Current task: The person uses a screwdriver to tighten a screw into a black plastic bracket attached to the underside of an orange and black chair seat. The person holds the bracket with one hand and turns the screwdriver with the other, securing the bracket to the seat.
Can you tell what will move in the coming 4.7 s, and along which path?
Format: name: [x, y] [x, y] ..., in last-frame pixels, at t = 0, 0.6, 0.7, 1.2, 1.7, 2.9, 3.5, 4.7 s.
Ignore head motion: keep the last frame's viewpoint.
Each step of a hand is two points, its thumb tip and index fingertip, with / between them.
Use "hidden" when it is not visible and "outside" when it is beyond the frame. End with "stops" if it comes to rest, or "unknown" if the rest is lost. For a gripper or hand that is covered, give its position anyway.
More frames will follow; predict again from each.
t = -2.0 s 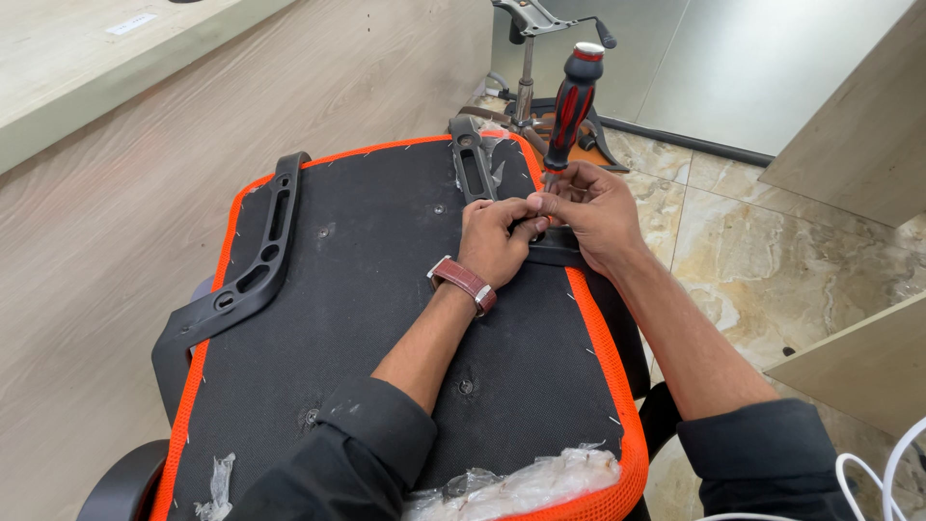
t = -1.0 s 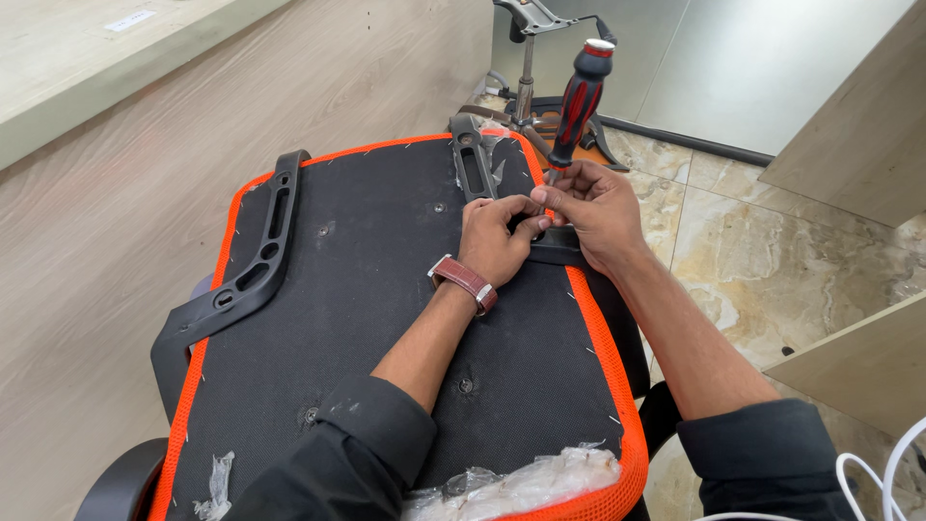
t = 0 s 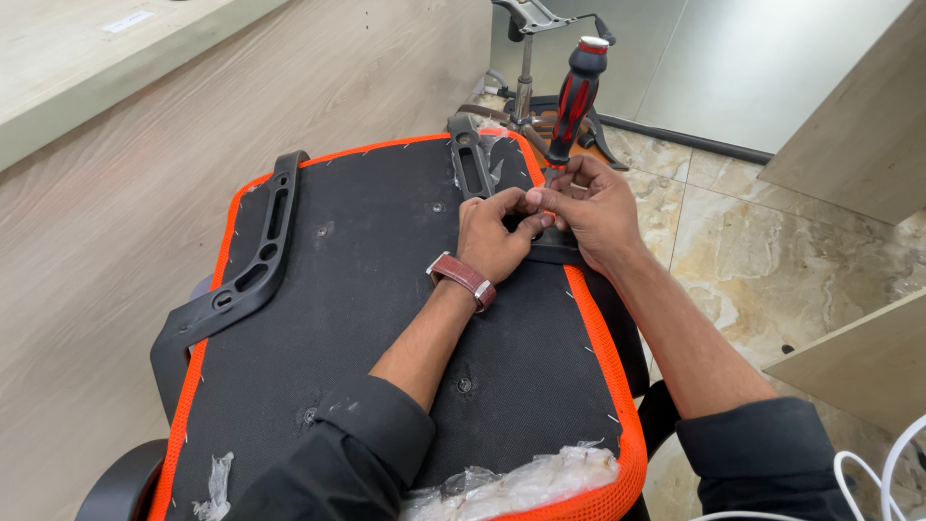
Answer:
red and black screwdriver: [569, 123] [582, 126] [584, 126] [564, 125] [557, 128] [562, 123] [546, 123] [568, 127]

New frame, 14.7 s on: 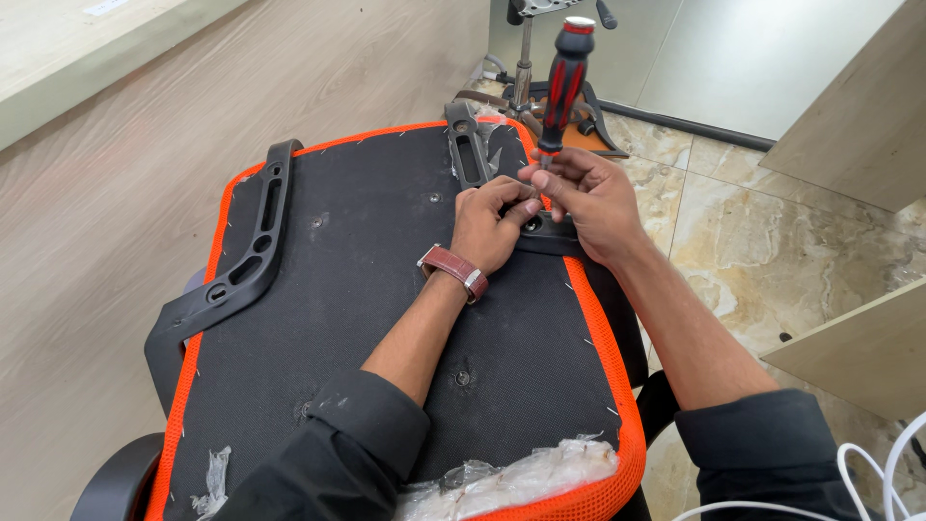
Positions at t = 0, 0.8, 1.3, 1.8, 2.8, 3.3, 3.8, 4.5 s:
right hand: [540, 177]/[537, 157] [536, 179]/[545, 168] [532, 179]/[543, 175] [532, 177]/[542, 173] [535, 179]/[542, 174] [536, 178]/[549, 172] [534, 178]/[540, 178] [539, 181]/[538, 169]

